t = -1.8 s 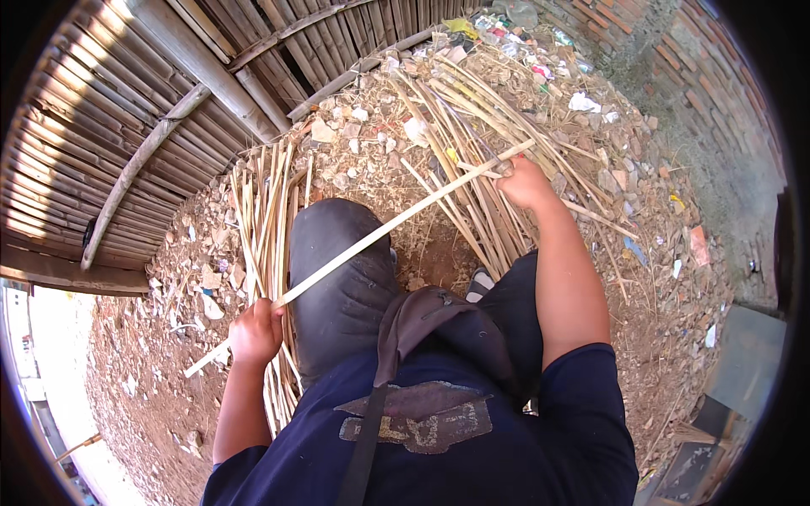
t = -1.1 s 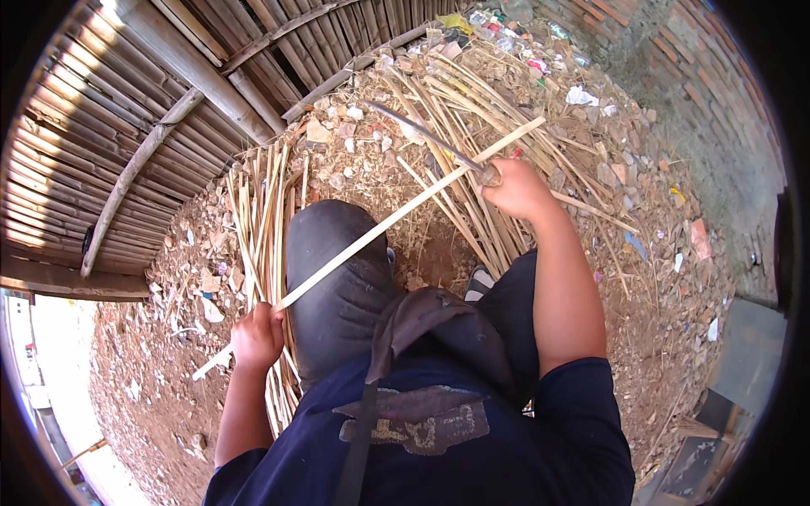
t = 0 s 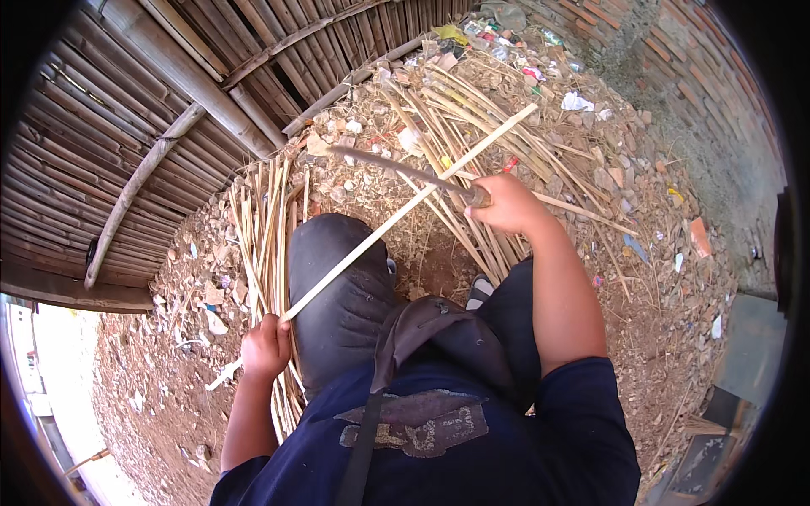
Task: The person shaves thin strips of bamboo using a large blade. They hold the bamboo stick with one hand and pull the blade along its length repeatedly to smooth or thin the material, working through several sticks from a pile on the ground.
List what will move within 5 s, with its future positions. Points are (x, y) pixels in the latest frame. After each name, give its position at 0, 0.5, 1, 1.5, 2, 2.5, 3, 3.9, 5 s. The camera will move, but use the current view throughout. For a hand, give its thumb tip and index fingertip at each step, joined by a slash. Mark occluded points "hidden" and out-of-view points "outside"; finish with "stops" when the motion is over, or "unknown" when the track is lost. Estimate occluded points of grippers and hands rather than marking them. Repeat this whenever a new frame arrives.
machete with wooden handle: (413, 172) (407, 164) (409, 180) (452, 131) (421, 160) (465, 111) (453, 125) (444, 126) (486, 107)
thin bamboo strip: (375, 235) (375, 230) (359, 240) (348, 246) (352, 240) (345, 244) (345, 248) (348, 253) (354, 245)
left hand: (284, 322)/(274, 329) (285, 323)/(276, 332) (270, 330)/(261, 341) (264, 331)/(256, 343) (264, 329)/(261, 340) (258, 338)/(253, 348) (255, 334)/(250, 344) (257, 335)/(249, 344) (265, 337)/(255, 350)
right hand: (471, 211)/(479, 199) (477, 196)/(482, 188) (482, 205)/(482, 198) (488, 189)/(494, 184) (482, 194)/(487, 187) (498, 170)/(506, 161) (493, 182)/(497, 173) (483, 184)/(489, 171) (510, 167)/(519, 155)

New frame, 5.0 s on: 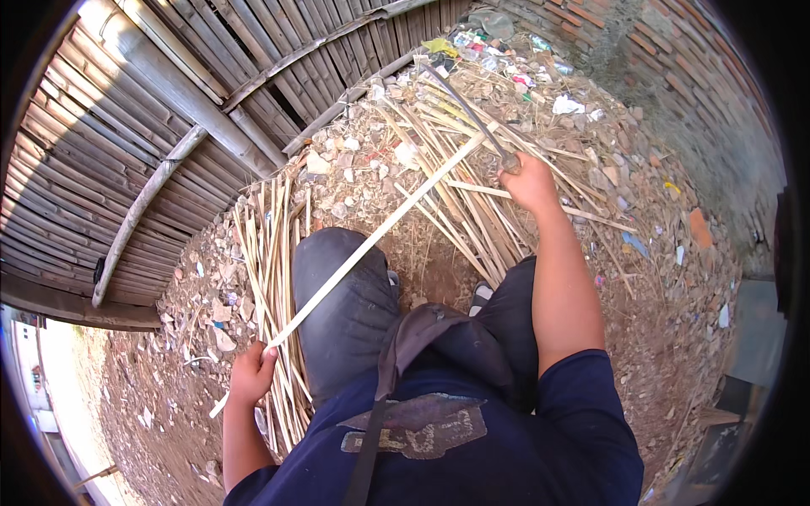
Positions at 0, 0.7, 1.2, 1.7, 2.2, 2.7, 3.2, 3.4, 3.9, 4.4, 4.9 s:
machete with wooden handle: (473, 116) (374, 207) (365, 225) (390, 184) (379, 181) (398, 169) (462, 111) (471, 111) (466, 112) (385, 172) (371, 233)
thin bamboo strip: (354, 258) (358, 246) (363, 255) (364, 262) (362, 258) (361, 258) (363, 262) (365, 268) (372, 278) (358, 264) (362, 277)
left hand: (271, 349)/(262, 362) (305, 344)/(302, 354) (307, 340)/(299, 349) (306, 335)/(297, 345) (303, 334)/(298, 349) (301, 333)/(298, 349) (297, 341)/(298, 361) (295, 349)/(293, 368) (321, 359)/(303, 349) (316, 343)/(305, 345) (316, 342)/(302, 342)
right hand: (501, 173)/(509, 161) (443, 224)/(442, 206) (438, 237)/(434, 224) (445, 219)/(447, 206) (441, 218)/(441, 204) (448, 217)/(452, 208) (457, 185)/(462, 183) (456, 177)/(453, 174) (451, 180)/(443, 172) (444, 211)/(450, 193) (440, 245)/(439, 228)

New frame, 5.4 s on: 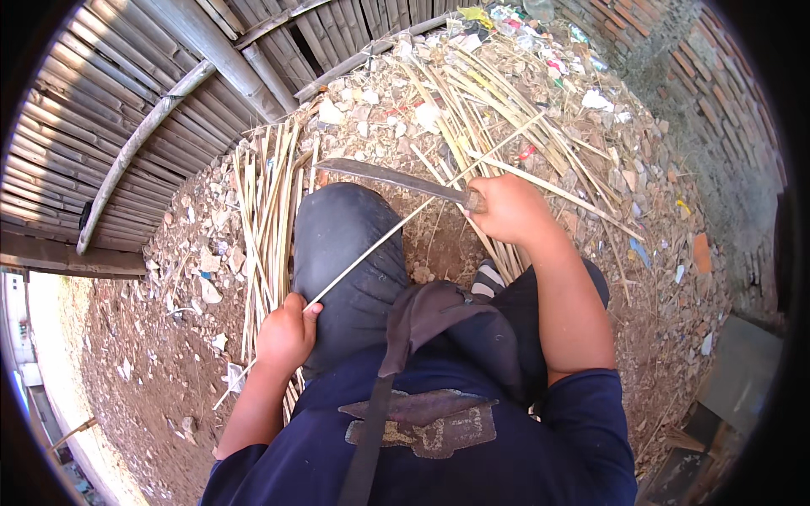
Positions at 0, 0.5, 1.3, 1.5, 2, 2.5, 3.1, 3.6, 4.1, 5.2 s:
machete with wooden handle: (405, 180) (439, 143) (449, 135) (450, 129) (452, 145) (406, 173) (442, 126) (407, 150) (424, 142) (391, 167)
thin bamboo strip: (377, 243) (378, 239) (371, 238) (376, 235) (380, 235) (376, 224) (375, 231) (366, 236) (370, 233) (371, 230)
right hand: (478, 214)/(478, 193) (490, 203)/(493, 194) (496, 189)/(501, 183) (492, 190)/(499, 173) (507, 189)/(522, 170) (478, 208)/(483, 185) (492, 180)/(497, 168) (481, 189)/(487, 174) (496, 193)/(491, 177) (461, 213)/(461, 193)

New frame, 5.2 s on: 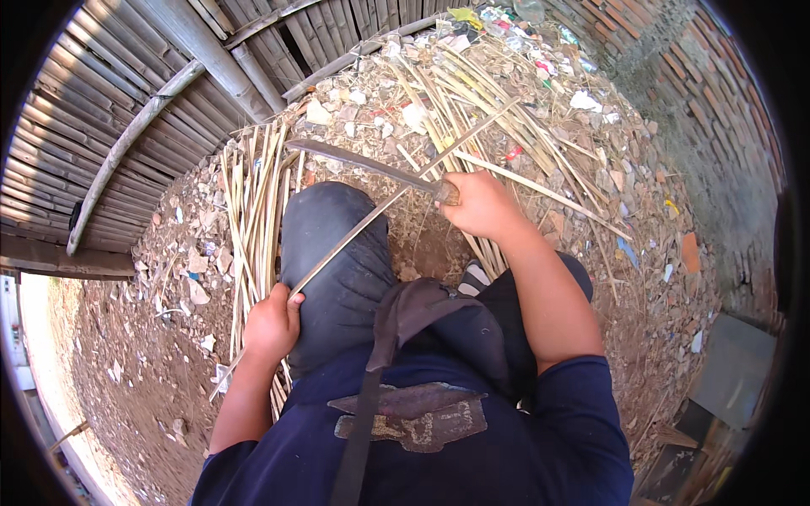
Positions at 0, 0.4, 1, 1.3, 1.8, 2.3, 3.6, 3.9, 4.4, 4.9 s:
machete with wooden handle: (376, 167) (355, 196) (415, 132) (422, 129) (424, 129) (439, 122) (371, 178) (384, 150) (405, 140) (412, 133)
right hand: (445, 213)/(445, 192) (438, 218)/(435, 199) (462, 189)/(464, 174) (460, 188)/(464, 177) (464, 189)/(466, 175) (477, 186)/(478, 175) (450, 200)/(452, 188) (456, 196)/(458, 185) (462, 194)/(462, 181) (466, 184)/(467, 172)

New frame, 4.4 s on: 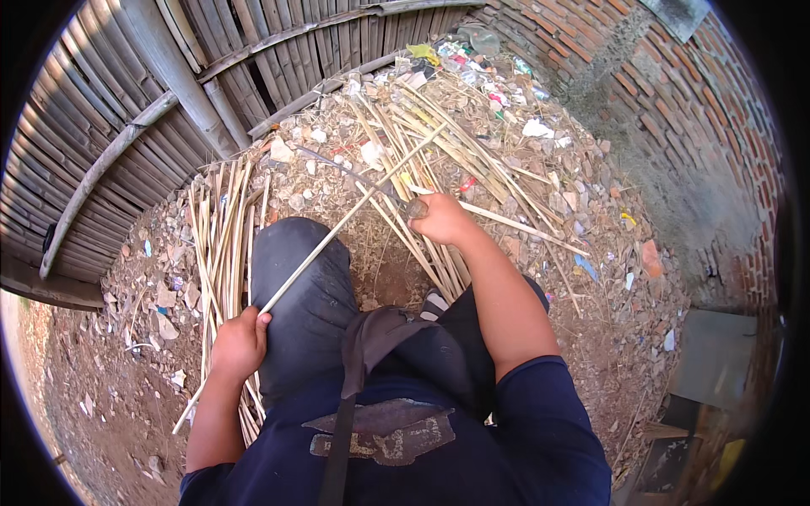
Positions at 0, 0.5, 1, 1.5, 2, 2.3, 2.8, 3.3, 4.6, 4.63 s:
machete with wooden handle: (361, 177) (367, 171) (342, 195) (353, 194) (372, 171) (357, 181) (357, 191) (359, 183) (347, 172) (340, 179)
thin bamboo strip: (311, 258) (311, 256) (310, 256) (307, 257) (304, 266) (304, 265) (311, 255) (304, 257) (300, 240) (300, 240)
left hand: (267, 316)/(255, 328) (266, 316)/(253, 325) (261, 317)/(250, 327) (254, 331)/(240, 341) (245, 333)/(232, 344) (248, 332)/(235, 342) (250, 330)/(238, 343) (240, 332)/(229, 343) (255, 331)/(249, 347) (256, 330)/(250, 346)
right hand: (416, 226)/(416, 214) (418, 216)/(419, 205) (415, 225)/(416, 210) (430, 222)/(429, 207) (427, 221)/(426, 206) (425, 223)/(428, 208) (435, 218)/(440, 206) (442, 211)/(439, 199) (410, 215)/(414, 198) (405, 219)/(409, 204)

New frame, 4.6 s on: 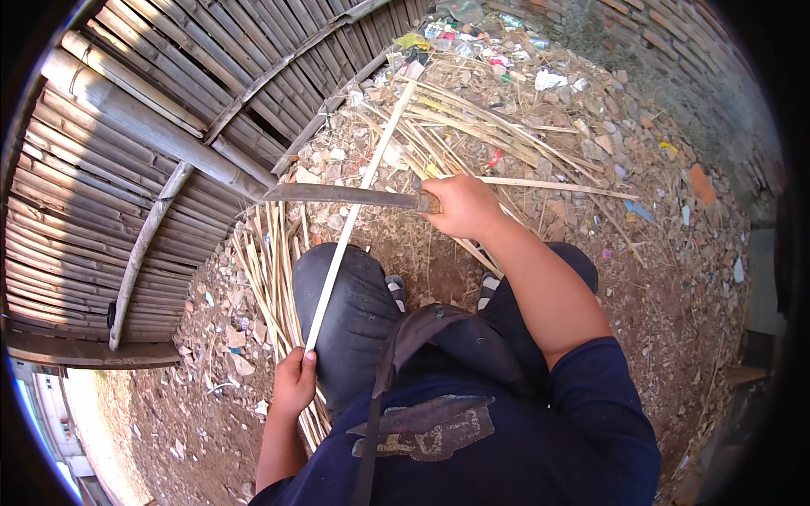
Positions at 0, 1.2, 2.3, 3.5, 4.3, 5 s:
machete with wooden handle: (354, 195) (400, 156) (494, 96) (502, 108) (492, 110) (492, 113)
thin bamboo strip: (337, 261) (350, 267) (280, 310) hidden hidden hidden
left hand: (312, 352)/(311, 367) (314, 349)/(308, 361) (293, 367)/(275, 364) (337, 371)/(298, 366) (320, 369)/(300, 359) (317, 355)/(309, 345)
right hand: (428, 216)/(428, 199) (452, 197)/(455, 182) (486, 152)/(494, 154) (522, 168)/(532, 168) (518, 172)/(528, 171) (519, 175)/(527, 175)

